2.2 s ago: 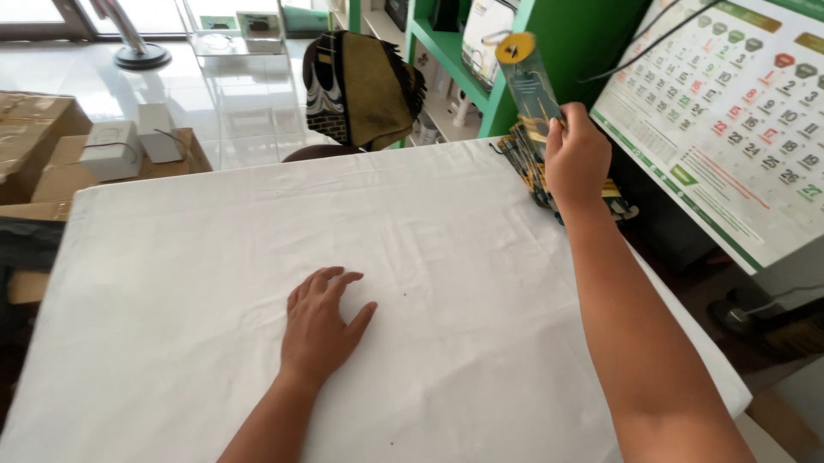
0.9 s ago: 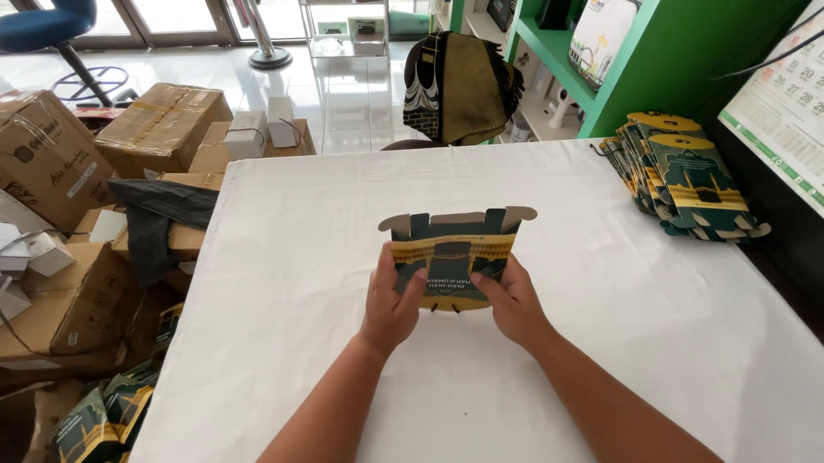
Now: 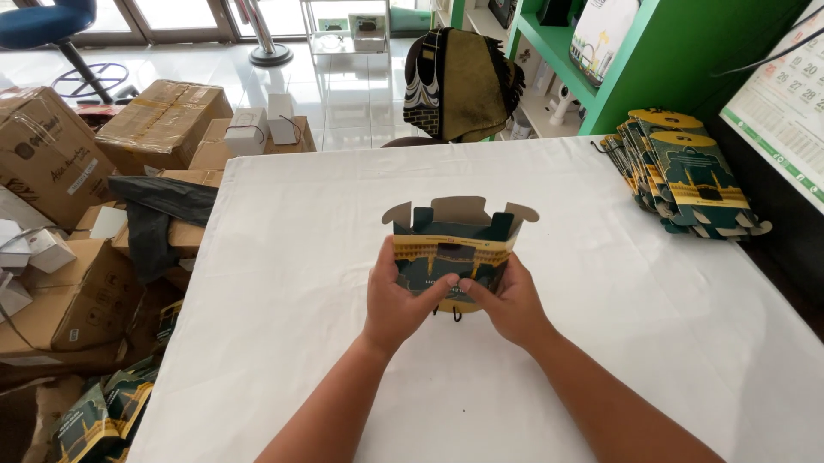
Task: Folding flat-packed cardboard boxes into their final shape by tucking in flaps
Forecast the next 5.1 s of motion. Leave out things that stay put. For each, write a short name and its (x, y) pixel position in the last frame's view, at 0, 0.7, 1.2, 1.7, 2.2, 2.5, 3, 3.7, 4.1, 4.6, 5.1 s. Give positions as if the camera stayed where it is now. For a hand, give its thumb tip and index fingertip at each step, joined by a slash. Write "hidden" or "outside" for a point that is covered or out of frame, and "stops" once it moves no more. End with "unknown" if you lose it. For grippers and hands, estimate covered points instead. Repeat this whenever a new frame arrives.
green and yellow cardboard gift box: (452, 260) (453, 259) (452, 264) (458, 277) (460, 277) (460, 278) (469, 281) (482, 271) (481, 272) (480, 272) (471, 264)
left hand: (459, 273)/(424, 244) (471, 288)/(431, 236) (479, 296)/(425, 233) (442, 288)/(451, 274) (440, 285)/(450, 278) (432, 283)/(446, 274) (437, 271)/(449, 252) (484, 312)/(480, 292) (475, 309)/(472, 286) (470, 303)/(474, 300) (473, 300)/(471, 291)
right hand: (460, 286)/(469, 253) (441, 312)/(498, 219) (467, 280)/(466, 250) (471, 294)/(466, 272) (476, 290)/(487, 279) (492, 285)/(499, 272) (486, 314)/(508, 270) (495, 300)/(498, 293) (493, 304)/(485, 284) (488, 306)/(484, 300) (473, 322)/(490, 288)

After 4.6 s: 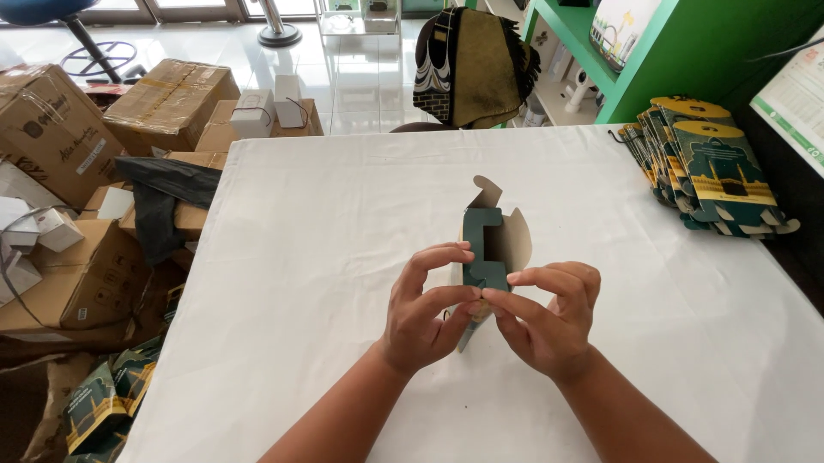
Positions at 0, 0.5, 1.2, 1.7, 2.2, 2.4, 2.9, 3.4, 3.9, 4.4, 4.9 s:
green and yellow cardboard gift box: (488, 265) (478, 257) (486, 251) (479, 257) (472, 258) (469, 261) (467, 261) (466, 261) (480, 253) (492, 261) (486, 250)
left hand: (476, 297)/(481, 294) (479, 294)/(478, 285) (477, 288)/(464, 245) (492, 319)/(499, 297) (486, 316)/(496, 300) (490, 316)/(500, 298) (475, 303)/(471, 286) (473, 304)/(468, 296) (479, 287)/(455, 273) (471, 281)/(465, 265) (455, 273)/(455, 257)
right hand: (495, 300)/(491, 294) (478, 317)/(497, 282) (513, 257)/(510, 221) (509, 304)/(498, 294) (514, 292)/(506, 286) (507, 289)/(516, 287) (495, 297)/(486, 287) (495, 298)/(489, 290) (498, 322)/(475, 287) (502, 276)/(525, 252) (568, 288)/(556, 265)

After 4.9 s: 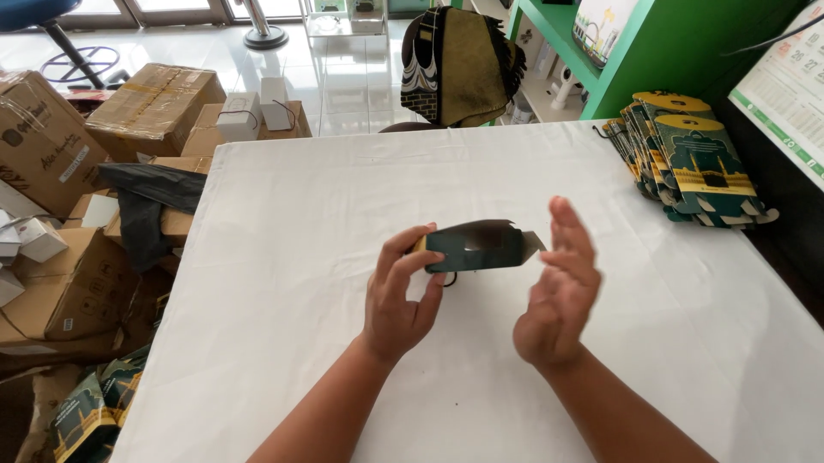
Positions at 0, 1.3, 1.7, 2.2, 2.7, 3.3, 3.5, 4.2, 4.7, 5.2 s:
green and yellow cardboard gift box: (471, 250) (467, 263) (474, 267) (477, 267) (479, 267) (479, 265) (476, 266) (463, 256) (453, 261) (449, 256)
left hand: (442, 273)/(441, 257) (455, 285)/(456, 270) (457, 287)/(458, 276) (473, 291)/(468, 275) (472, 290)/(468, 273) (471, 289)/(466, 274) (481, 295)/(476, 267) (471, 275)/(465, 265) (469, 280)/(466, 266) (460, 269)/(451, 267)
right hand: (551, 285)/(539, 262) (503, 249)/(518, 256) (508, 268)/(498, 277) (478, 268)/(478, 270) (484, 260)/(484, 269) (478, 275)/(490, 281) (472, 279)/(482, 279) (483, 260)/(490, 240) (479, 264)/(471, 247) (469, 281)/(475, 259)

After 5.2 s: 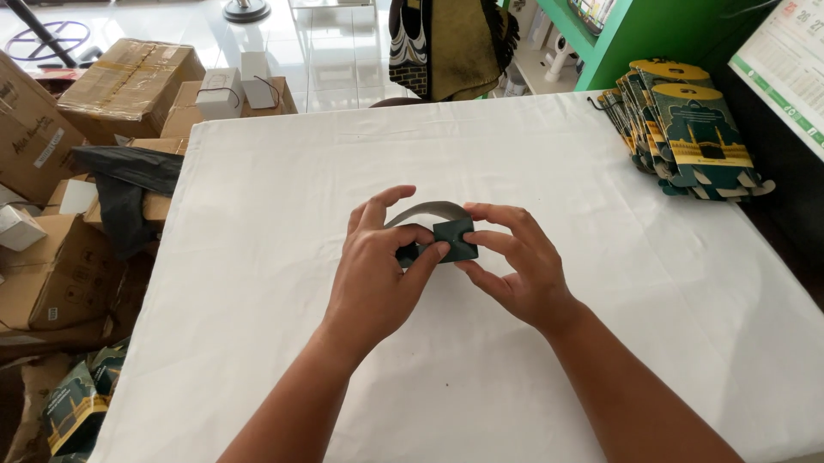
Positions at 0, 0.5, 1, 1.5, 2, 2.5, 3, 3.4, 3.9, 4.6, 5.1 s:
green and yellow cardboard gift box: (435, 237) (443, 234) (442, 235) (446, 244) (459, 265) (468, 269) (468, 264) (466, 265) (439, 238) stops
left hand: (447, 250)/(438, 249) (412, 236)/(400, 203) (407, 226)/(402, 196) (469, 307)/(427, 204) (475, 325)/(463, 262) (478, 323)/(469, 275) (479, 317)/(456, 270) (480, 318)/(457, 273) (481, 301)/(431, 243) (431, 267)/(410, 207) (438, 262)/(430, 232)
right hand: (457, 263)/(463, 240) (483, 240)/(489, 206) (476, 247)/(507, 180) (469, 298)/(455, 248) (487, 256)/(478, 207) (499, 239)/(481, 226) (483, 244)/(501, 229) (483, 245)/(478, 237) (436, 299)/(485, 193) (469, 263)/(482, 207) (472, 262)/(463, 233)

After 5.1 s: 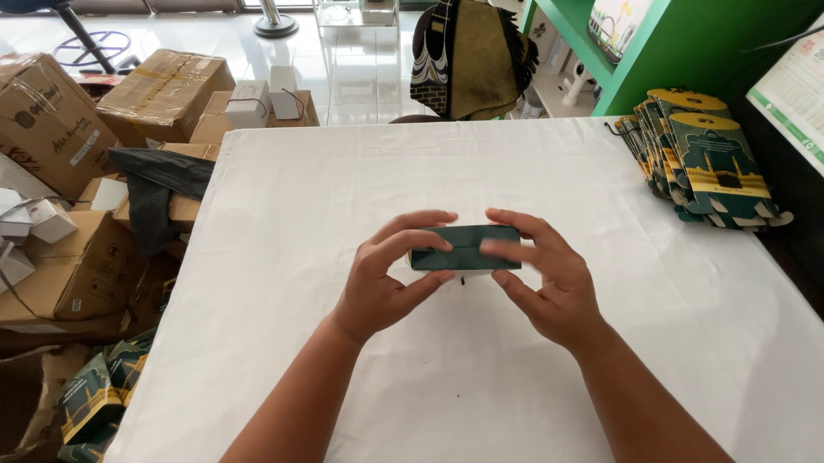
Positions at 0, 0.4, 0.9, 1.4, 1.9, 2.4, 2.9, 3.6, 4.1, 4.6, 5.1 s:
green and yellow cardboard gift box: (463, 250) (460, 244) (493, 204) (454, 245) (449, 249) stops
left hand: (459, 271)/(453, 242) (454, 264)/(443, 222) (464, 266)/(432, 240) (482, 289)/(423, 217) (466, 284)/(436, 242) (456, 283)/(436, 232) (466, 284)/(431, 231) (442, 257)/(445, 239) (434, 248)/(431, 231) (432, 244)/(433, 241) (427, 244)/(418, 220)
right hand: (491, 274)/(484, 245) (489, 268)/(511, 216) (498, 223)/(498, 221) (454, 296)/(485, 221) (462, 252)/(467, 246) (506, 116)/(514, 119) (475, 242)/(467, 209) (472, 253)/(462, 220) (479, 251)/(467, 228) (477, 250)/(461, 237) (489, 246)/(503, 219)

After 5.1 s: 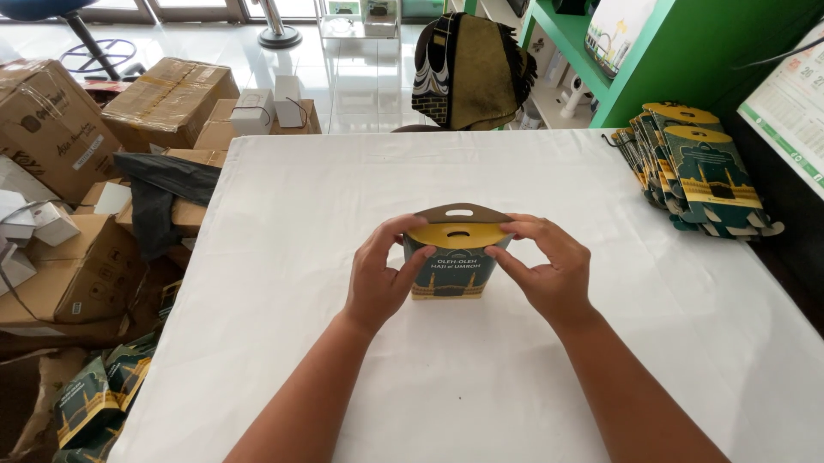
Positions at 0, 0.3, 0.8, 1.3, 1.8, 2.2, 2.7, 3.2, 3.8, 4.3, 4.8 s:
green and yellow cardboard gift box: (455, 255) (452, 256) (443, 254) (465, 251) (466, 265) (464, 268) (461, 271) (448, 267) (448, 271) stops
left hand: (429, 246)/(421, 223) (426, 244)/(429, 211) (438, 267)/(435, 230) (434, 246)/(450, 235) (429, 248)/(449, 244) (428, 248)/(443, 246) (429, 247)/(442, 253) (428, 233)/(442, 244) (441, 263)/(443, 247) (445, 261)/(444, 247) (421, 274)/(444, 246)
right hand: (489, 249)/(504, 223) (453, 303)/(498, 215) (479, 263)/(500, 212) (505, 243)/(495, 224) (502, 248)/(485, 247) (513, 251)/(477, 242) (506, 249)/(468, 246) (485, 246)/(465, 246) (452, 235)/(459, 236) (463, 196)/(452, 166) (477, 266)/(469, 232)

